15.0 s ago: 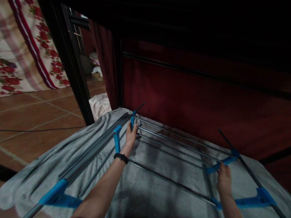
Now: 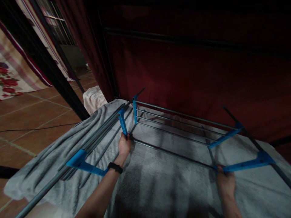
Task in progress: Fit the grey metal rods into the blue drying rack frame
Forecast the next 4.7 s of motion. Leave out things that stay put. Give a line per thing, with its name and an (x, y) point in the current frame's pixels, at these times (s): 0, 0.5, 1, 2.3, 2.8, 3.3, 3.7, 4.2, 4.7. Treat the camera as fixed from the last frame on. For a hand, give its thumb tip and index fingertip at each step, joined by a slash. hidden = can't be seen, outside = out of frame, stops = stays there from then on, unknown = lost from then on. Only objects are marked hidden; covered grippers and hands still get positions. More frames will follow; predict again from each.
grey metal rod: hidden hidden hidden hidden hidden (138, 84) (173, 123) (157, 171) (170, 178)
left hand: (127, 136)/(128, 135) (127, 138)/(128, 136) (139, 141)/(137, 133) unknown

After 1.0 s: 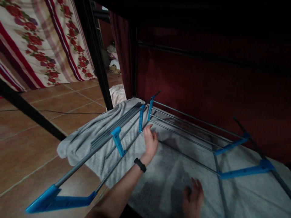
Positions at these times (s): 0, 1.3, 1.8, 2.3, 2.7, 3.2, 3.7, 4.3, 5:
grey metal rod: hidden hidden hidden (162, 86) (186, 118) (166, 158) (175, 170) (177, 168) (165, 159)
right hand: (189, 188)/(193, 180) (178, 191)/(179, 182) (178, 189)/(178, 182) (179, 188)/(178, 179) (181, 187)/(178, 178) (192, 185)/(191, 179) (214, 189)/(213, 187) (221, 196)/(221, 196) (220, 195)/(225, 198)

